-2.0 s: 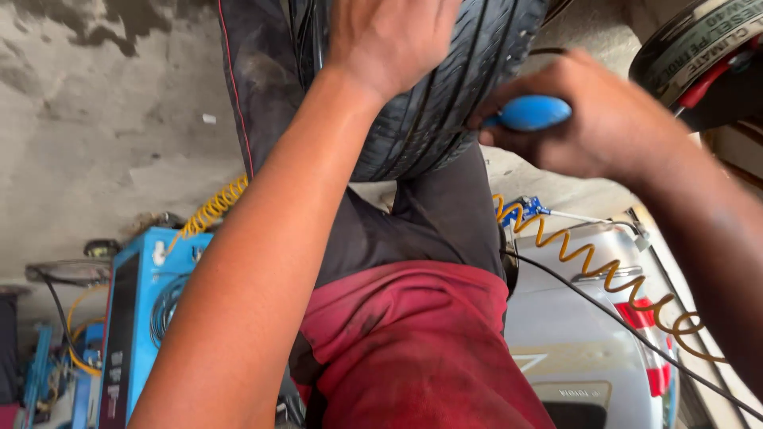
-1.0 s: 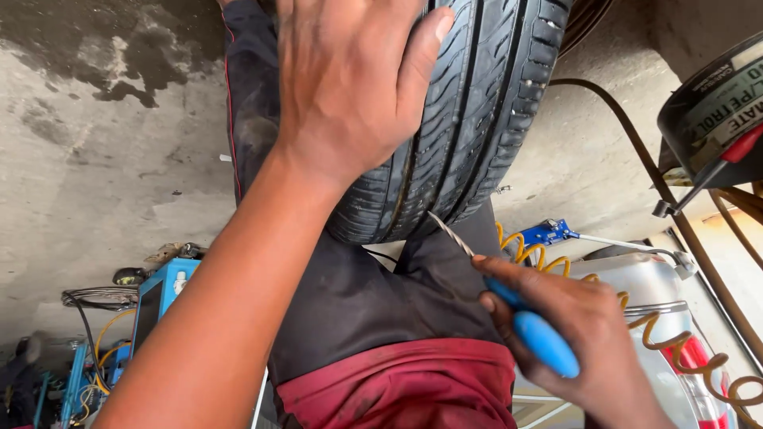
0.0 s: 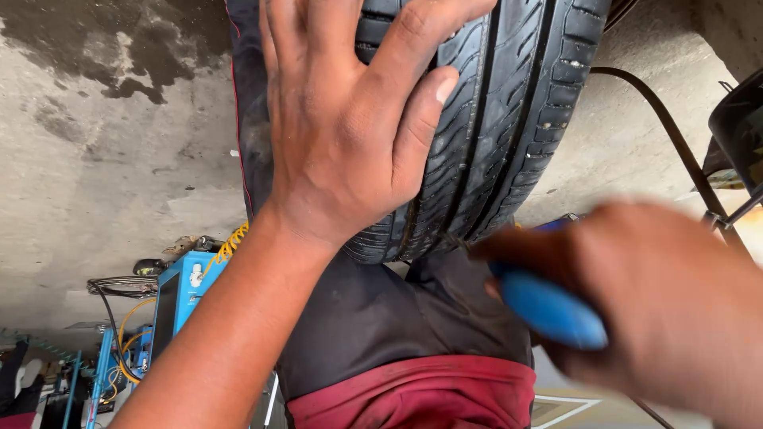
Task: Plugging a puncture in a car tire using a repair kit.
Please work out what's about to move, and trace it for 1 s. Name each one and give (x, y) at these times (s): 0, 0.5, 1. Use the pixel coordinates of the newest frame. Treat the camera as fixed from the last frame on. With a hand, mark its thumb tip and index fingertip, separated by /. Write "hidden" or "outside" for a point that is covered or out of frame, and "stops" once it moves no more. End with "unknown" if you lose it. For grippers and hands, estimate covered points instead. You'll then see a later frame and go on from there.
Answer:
black car tire on alloy wheel: (459, 125) (449, 133) (437, 121)
blue T-handle reamer tool: (525, 292) (504, 186) (583, 347)
left hand: (424, 77)/(459, 8) (430, 82)/(442, 26) (424, 79)/(442, 4)
right hand: (555, 331)/(483, 246) (488, 243)/(488, 236) (570, 365)/(530, 308)

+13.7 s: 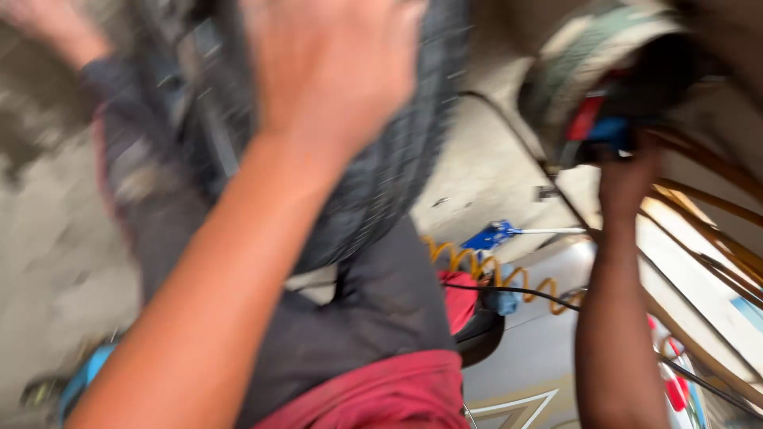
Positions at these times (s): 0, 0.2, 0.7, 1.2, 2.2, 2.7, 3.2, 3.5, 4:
black car tire on alloy wheel: (322, 125) (319, 117) (344, 118) (333, 117) stops
blue T-handle reamer tool: (608, 133) (610, 127) (621, 141) (632, 156) stops
teal-handled needle-nose pliers: hidden hidden hidden hidden (475, 322) (452, 295) (672, 234) (670, 234) (688, 231)
left hand: (398, 12)/outside (395, 14)/outside (356, 27)/outside (293, 96)/(266, 50) (450, 349)/(459, 301) (438, 318)/(472, 289) (367, 282)/(314, 264) (380, 288)/(335, 251) (406, 304)/(364, 256)
right hand: (605, 148)/(635, 125) (618, 140)/(647, 119) (636, 103)/(649, 72) unknown

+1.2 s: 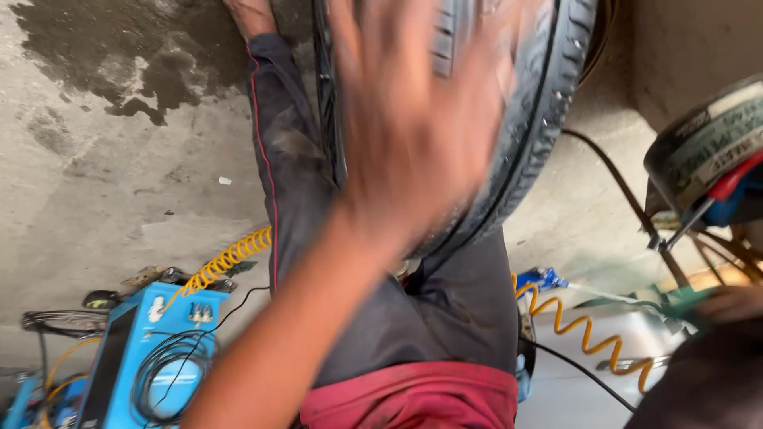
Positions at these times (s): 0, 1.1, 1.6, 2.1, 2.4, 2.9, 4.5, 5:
teal-handled needle-nose pliers: hidden (565, 352) (567, 319) (760, 319) outside outside hidden hidden
left hand: (518, 91)/(516, 43) (550, 372)/(550, 327) (562, 337)/(583, 319) (496, 284)/(469, 253) (493, 293)/(473, 246) (508, 316)/(487, 258) (525, 335)/(523, 271) (389, 228)/(395, 183)

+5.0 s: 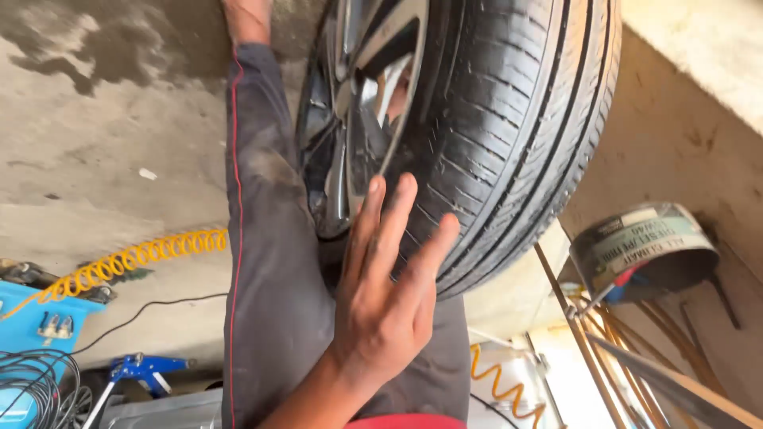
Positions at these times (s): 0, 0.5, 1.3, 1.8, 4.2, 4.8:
black car tire on alloy wheel: (459, 137) (438, 121) (334, 66) (334, 66) (470, 111) (463, 118)
blue T-handle reamer tool: (620, 290) (620, 290) (620, 290) (620, 290) hidden (535, 349)
teal-handled needle-nose pliers: hidden (664, 341) (677, 321) (727, 398) hidden hidden
small metal nail: hidden (502, 281) (645, 330) hidden hidden hidden
left hand: (420, 262)/(445, 219) (463, 256)/(417, 188) (736, 378)/outside unknown

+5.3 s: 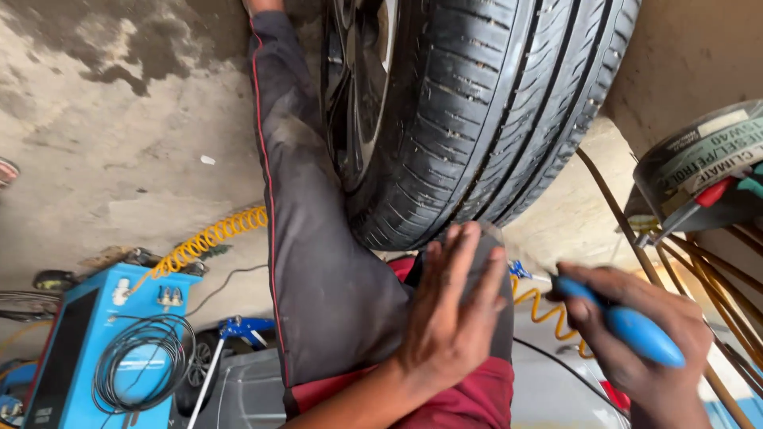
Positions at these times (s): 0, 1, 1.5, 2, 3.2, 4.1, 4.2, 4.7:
black car tire on alloy wheel: (477, 113) (472, 112) (470, 112) (467, 112) (446, 112) stops
blue T-handle reamer tool: (596, 307) (579, 275) (583, 263) (573, 223) (543, 266) (570, 236) (579, 221) (584, 171)
left hand: (503, 299)/(499, 252) (454, 293)/(446, 242) (455, 291)/(448, 240) (451, 291)/(438, 237) (440, 281)/(425, 223) stops
right hand: (563, 301)/(567, 267) (533, 271)/(539, 240) (541, 259)/(545, 229) (525, 232)/(527, 216) (492, 280)/(487, 245) (501, 238)/(508, 224) (506, 230)/(515, 218) (516, 199)/(511, 187)

